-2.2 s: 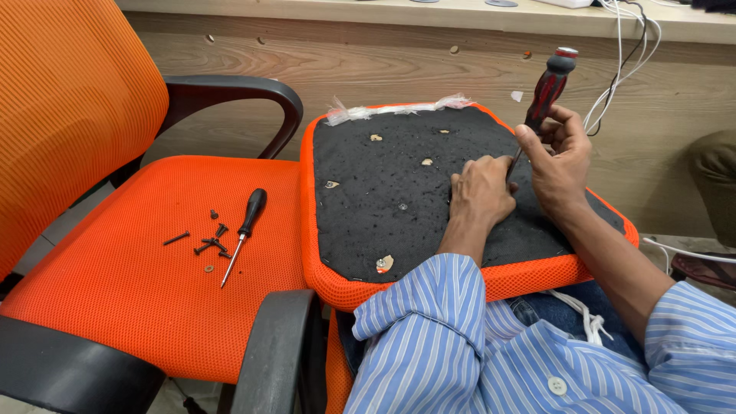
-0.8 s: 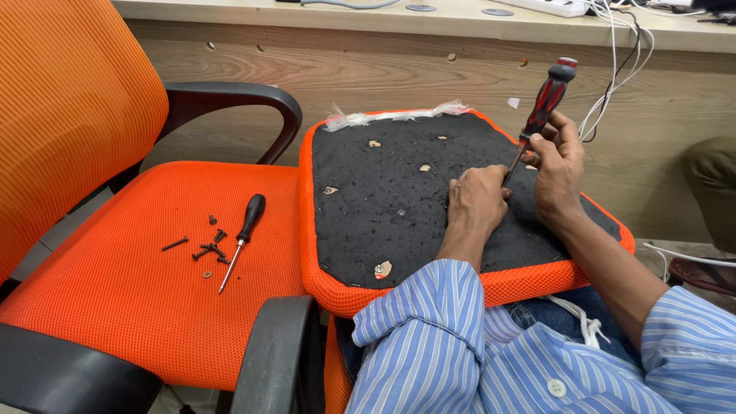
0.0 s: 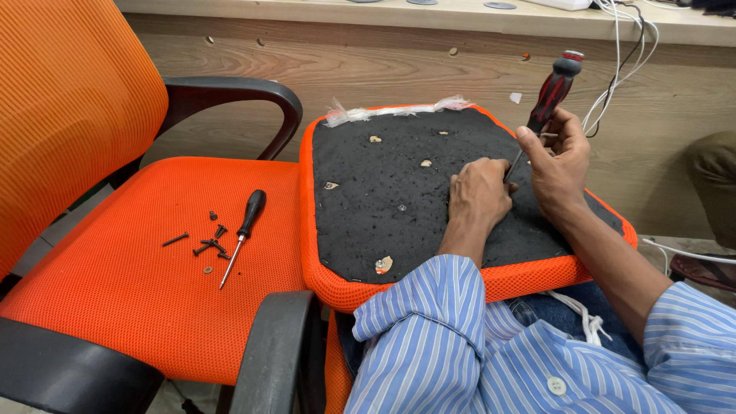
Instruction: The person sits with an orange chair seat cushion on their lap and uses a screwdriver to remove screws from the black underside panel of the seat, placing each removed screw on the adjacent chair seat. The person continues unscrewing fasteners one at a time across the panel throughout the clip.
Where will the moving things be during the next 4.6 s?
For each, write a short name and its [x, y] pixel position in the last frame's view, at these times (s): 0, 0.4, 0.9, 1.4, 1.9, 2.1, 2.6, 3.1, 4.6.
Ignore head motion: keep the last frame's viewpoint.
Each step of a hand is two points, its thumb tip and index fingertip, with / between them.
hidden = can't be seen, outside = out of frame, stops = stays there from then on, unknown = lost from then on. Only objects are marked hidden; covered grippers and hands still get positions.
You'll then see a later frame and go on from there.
right hand: [521, 132]/[538, 114] [539, 128]/[540, 104] [519, 132]/[541, 112] [545, 135]/[540, 105] [518, 132]/[536, 108] [536, 125]/[536, 104] [513, 131]/[540, 110] [541, 127]/[540, 104] [535, 124]/[534, 110]

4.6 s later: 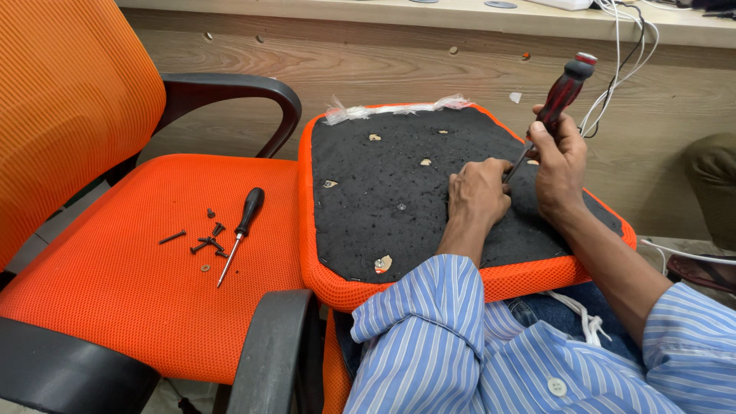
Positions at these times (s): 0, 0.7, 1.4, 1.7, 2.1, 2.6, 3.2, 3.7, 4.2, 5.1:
red and black screwdriver: [552, 109] [548, 106] [538, 106] [551, 109] [539, 106] [545, 107] [553, 110] [531, 106] [532, 107] [542, 109]
right hand: [537, 124]/[535, 110] [529, 123]/[531, 113] [515, 132]/[535, 112] [529, 130]/[532, 109] [524, 133]/[540, 104] [535, 133]/[536, 105] [523, 133]/[532, 107] [507, 137]/[529, 119] [511, 136]/[532, 115] [513, 132]/[545, 112]

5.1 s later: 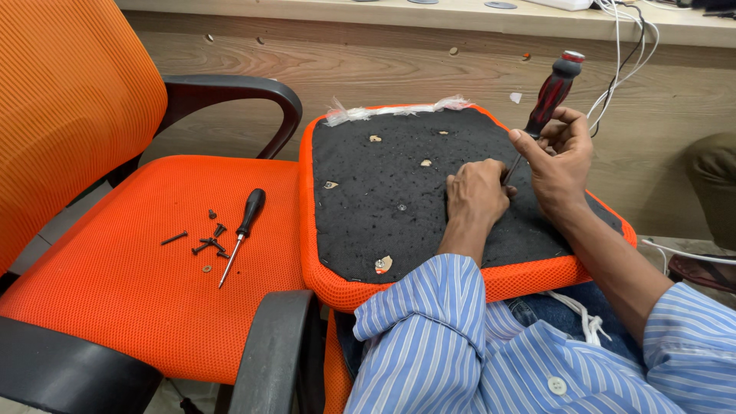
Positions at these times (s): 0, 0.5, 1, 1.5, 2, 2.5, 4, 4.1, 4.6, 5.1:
red and black screwdriver: [543, 109] [542, 104] [554, 107] [567, 109] [557, 115] [448, 151] [228, 229] [229, 228] [239, 218] [281, 181]
left hand: [511, 190]/[504, 182] [504, 190]/[504, 173] [501, 191]/[507, 180] [503, 187]/[508, 173] [478, 165]/[481, 160] [371, 151]/[384, 145] [191, 251]/[189, 240] [188, 256]/[186, 247] [211, 235]/[199, 237] [243, 180]/[247, 182]
right hand: [513, 133]/[546, 112] [534, 133]/[540, 101] [525, 128]/[538, 112] [543, 118]/[553, 107] [534, 119]/[545, 111] [435, 157]/[428, 142] [228, 229]/[235, 212] [231, 230]/[239, 213] [240, 220]/[247, 203] [286, 180]/[292, 173]

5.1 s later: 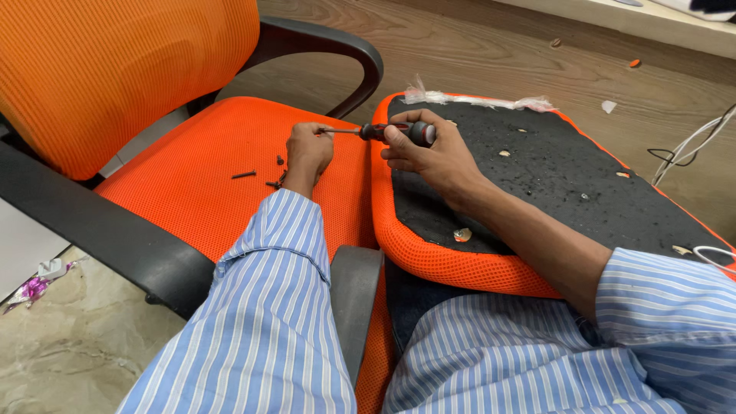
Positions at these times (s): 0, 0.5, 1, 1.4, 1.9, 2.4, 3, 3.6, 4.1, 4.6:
red and black screwdriver: [382, 132] [542, 72] [594, 121] [590, 125] [583, 136] [587, 140] [587, 138] [597, 137] [689, 135] [694, 162]
left hand: [329, 130]/[331, 133] [452, 78]/[439, 94] [530, 148]/[518, 148] [518, 139]/[509, 146] [526, 153]/[512, 156] [532, 162]/[514, 169] [522, 139]/[506, 146] [524, 166]/[512, 155] [525, 149]/[511, 155] [525, 151]/[511, 153]
right hand: [391, 131]/[391, 127] [571, 72]/[558, 84] [609, 110]/[609, 129] [610, 112]/[605, 131] [610, 113]/[601, 134] [614, 120]/[601, 143] [613, 116]/[604, 139] [641, 110]/[617, 135] outside/[723, 130] outside/[708, 156]

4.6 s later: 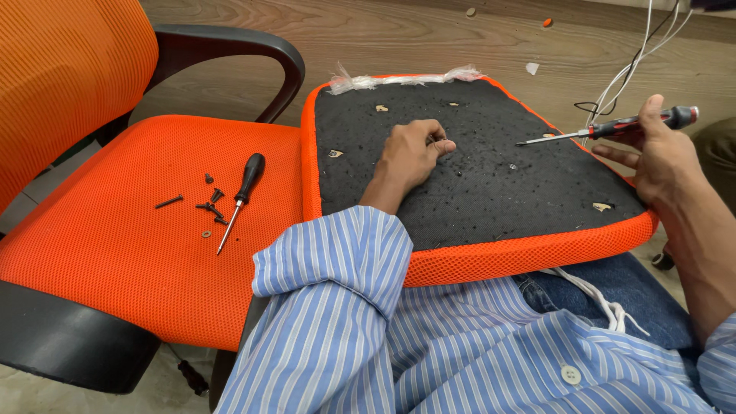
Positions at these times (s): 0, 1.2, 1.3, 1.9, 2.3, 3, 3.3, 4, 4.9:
red and black screwdriver: [612, 128] [605, 129] [600, 128] [604, 116] [617, 131] [698, 115] [690, 106] [658, 104] [689, 98]
orange seat cushion with black underside: [454, 174] [439, 163] [434, 162] [426, 160] [431, 166] [430, 167] [429, 168] [432, 167] [436, 170]
small black screw: hidden hidden hidden [483, 147] [548, 171] [556, 187] [559, 193] [567, 203] [571, 188]
left hand: [450, 141]/[439, 145] [401, 132]/[396, 126] [398, 135]/[393, 127] [489, 156]/[485, 143] [552, 185]/[548, 169] [557, 205]/[557, 182] [556, 207]/[559, 184] [554, 199]/[565, 186] [573, 206]/[567, 188]
right hand: [658, 91]/[624, 120] [651, 100]/[629, 126] [648, 100]/[626, 126] [663, 88]/[623, 111] [596, 122]/[613, 117] [697, 107]/outside [684, 100]/outside [639, 117]/[673, 63] [669, 105]/[727, 47]

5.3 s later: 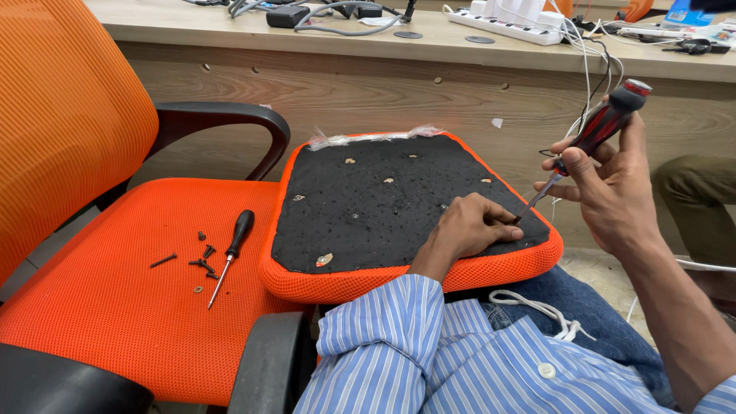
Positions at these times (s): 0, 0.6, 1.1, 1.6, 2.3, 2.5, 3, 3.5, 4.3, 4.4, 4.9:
red and black screwdriver: [583, 145] [580, 144] [579, 144] [573, 145] [570, 141] [572, 144] [572, 142] [564, 137] [555, 137] stops
left hand: [519, 237]/[511, 219] [516, 232]/[514, 221] [515, 233]/[519, 223] [518, 232]/[516, 223] [518, 224]/[526, 223] [529, 241]/[521, 235] [521, 227]/[521, 220] [521, 236]/[515, 231] [496, 231]/[515, 228] [502, 231]/[514, 229] [509, 232]/[511, 226]
right hand: [567, 150]/[605, 102] [572, 149]/[592, 103] [572, 158]/[582, 101] [563, 158]/[582, 112] [561, 153]/[575, 105] [561, 155]/[577, 105] [555, 146]/[577, 115] [560, 147]/[576, 110] [535, 148]/[560, 116] [534, 149]/[559, 117] [546, 154]/[547, 113]

